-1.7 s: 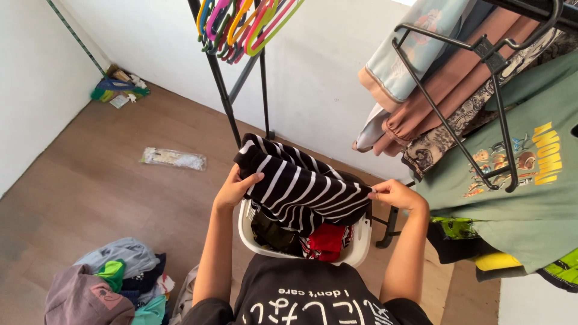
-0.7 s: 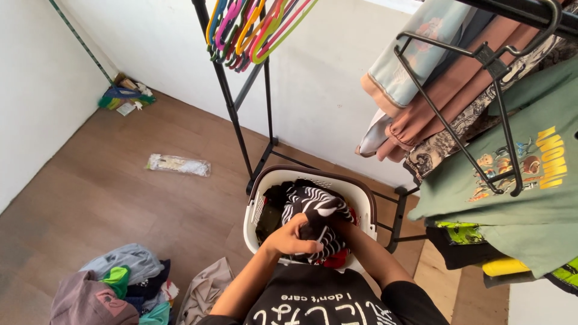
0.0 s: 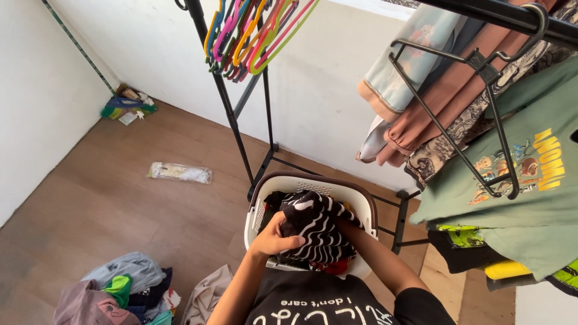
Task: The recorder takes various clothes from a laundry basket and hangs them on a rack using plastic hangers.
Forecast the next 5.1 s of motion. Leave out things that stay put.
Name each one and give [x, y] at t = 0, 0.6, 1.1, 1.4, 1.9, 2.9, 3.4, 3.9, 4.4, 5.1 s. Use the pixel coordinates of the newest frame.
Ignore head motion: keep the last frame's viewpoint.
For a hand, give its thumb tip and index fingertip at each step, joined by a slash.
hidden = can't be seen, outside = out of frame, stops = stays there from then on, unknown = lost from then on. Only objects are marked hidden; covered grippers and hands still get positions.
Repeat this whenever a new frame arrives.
black and white striped garment: [316, 227] [313, 218] [312, 222] [303, 218] [302, 234] [305, 229] [304, 231] [305, 227] [304, 221] [297, 217]
left hand: [300, 239]/[311, 209] [312, 219]/[305, 209] [291, 220]/[290, 205] [274, 220]/[269, 205] [312, 202]/[305, 205] [285, 199]/[281, 202] [294, 204]/[292, 196] [305, 221]/[305, 213] [300, 191]/[295, 190] [282, 179]/[280, 180]
right hand: [313, 209]/[310, 203] [314, 218]/[314, 215] [344, 213]/[342, 204] [391, 194]/[386, 185] [312, 200]/[304, 192] [331, 205]/[333, 199] [316, 204]/[318, 200] [322, 193]/[321, 174] [316, 174]/[307, 168] [307, 196]/[305, 177]

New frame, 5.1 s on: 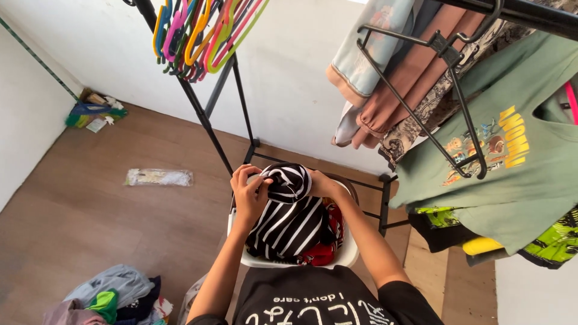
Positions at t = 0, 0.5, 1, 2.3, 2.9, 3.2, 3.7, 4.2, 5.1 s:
black and white striped garment: [287, 215] [299, 229] [297, 228] [297, 235] [295, 236] [302, 229] [287, 228] [293, 235] [295, 231]
left hand: [268, 178]/[266, 179] [291, 219]/[278, 211] [282, 211]/[285, 202] [305, 217]/[300, 212] [310, 224]/[315, 214] [306, 222]/[307, 214] [313, 219]/[307, 212] [285, 204]/[284, 200] [301, 212]/[296, 210]
right hand: [297, 192]/[294, 173] [307, 209]/[303, 201] [304, 219]/[298, 202] [319, 228]/[308, 213] [327, 210]/[323, 209] [327, 208]/[325, 207] [314, 191]/[317, 193] [295, 206]/[299, 208] [317, 183]/[313, 188]

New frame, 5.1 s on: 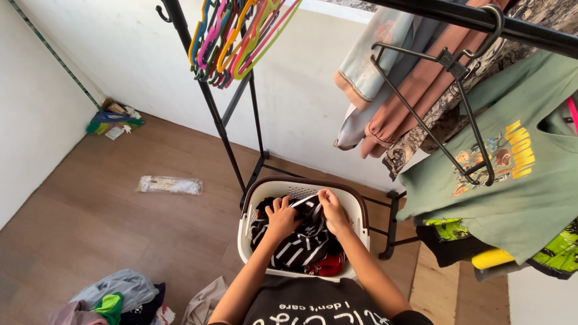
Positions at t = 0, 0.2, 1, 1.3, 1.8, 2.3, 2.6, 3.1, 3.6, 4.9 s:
black and white striped garment: [296, 237] [297, 237] [294, 233] [289, 233] [294, 238] [294, 240] [292, 237] [308, 214] [301, 228] [314, 231]
left hand: [303, 219]/[298, 216] [288, 231]/[288, 224] [294, 217]/[294, 202] [274, 200]/[267, 192] [290, 215]/[284, 209] [280, 214]/[279, 214] [269, 204]/[259, 210] [292, 251]/[296, 225] [279, 210]/[281, 204] [310, 225]/[303, 211]
right hand: [320, 191]/[316, 195] [307, 197]/[305, 201] [320, 189]/[312, 183] [298, 215]/[300, 214] [292, 220]/[290, 193] [290, 217]/[288, 204] [308, 206]/[302, 199] [369, 160]/[341, 158] [325, 208]/[331, 204] [328, 214]/[326, 210]

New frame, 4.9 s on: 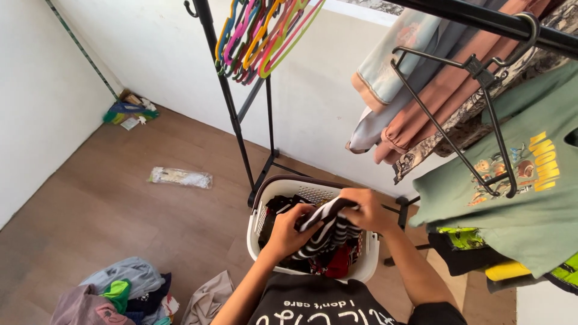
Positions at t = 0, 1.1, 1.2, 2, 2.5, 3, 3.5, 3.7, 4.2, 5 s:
black and white striped garment: [323, 230] [305, 205] [301, 205] [311, 218] [313, 209] [303, 218] [296, 218] [294, 219] [303, 224] [302, 216]
left hand: [320, 224]/[313, 210] [296, 239]/[302, 214] [295, 241]/[302, 215] [300, 228]/[301, 217] [290, 216]/[285, 203] [274, 195]/[272, 184] [320, 223]/[315, 211] [320, 218]/[313, 206] [316, 203]/[309, 197] [320, 224]/[322, 219]
right hand: [338, 215]/[336, 210] [303, 238]/[299, 222] [307, 236]/[299, 217] [302, 228]/[294, 229] [334, 204]/[335, 202] [317, 230]/[326, 226] [328, 212]/[319, 204] [322, 211]/[318, 203] [316, 203]/[317, 196] [331, 212]/[333, 210]

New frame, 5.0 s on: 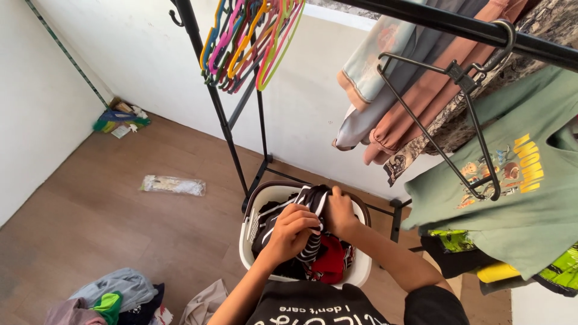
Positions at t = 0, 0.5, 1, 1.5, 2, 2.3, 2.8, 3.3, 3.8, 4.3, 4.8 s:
black and white striped garment: [296, 221] [294, 224] [296, 227] [312, 222] [303, 235] [303, 239] [303, 236] [301, 236] [301, 240] [294, 232] [300, 238]
left hand: [314, 229]/[316, 225] [308, 249]/[313, 245] [316, 228]/[309, 221] [288, 209]/[292, 203] [306, 230]/[314, 225] [295, 235]/[297, 235] [299, 203]/[298, 205] [293, 206]/[294, 212] [296, 206]/[296, 215] [316, 234]/[310, 237] [287, 211]/[290, 216]
right hand: [326, 217]/[328, 215] [331, 240]/[333, 237] [327, 230]/[326, 229] [366, 197]/[360, 196] [321, 206]/[319, 205] [323, 212]/[321, 213] [317, 224]/[323, 217] [312, 215]/[308, 210] [307, 216]/[303, 213] [314, 231]/[303, 209] [317, 219]/[303, 207]

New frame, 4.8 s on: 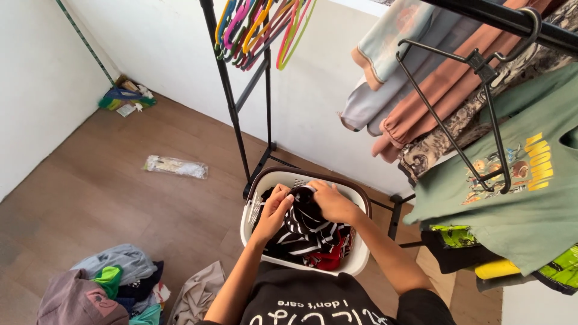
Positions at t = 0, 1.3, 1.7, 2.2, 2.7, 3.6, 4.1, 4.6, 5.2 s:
left hand: [292, 198]/[294, 203] [306, 188]/[310, 189] [295, 186]/[299, 191] [284, 188]/[294, 189] [274, 182]/[286, 181] [292, 186]/[304, 184] [275, 179]/[281, 178] [307, 195]/[306, 191] [301, 195]/[305, 200]
right hand: [320, 207]/[307, 196] [314, 196]/[309, 184] [317, 198]/[317, 193] [320, 208]/[308, 198] [321, 209]/[310, 204] [307, 206]/[306, 180] [325, 198]/[327, 200] [318, 186]/[320, 187] [312, 203]/[315, 203]

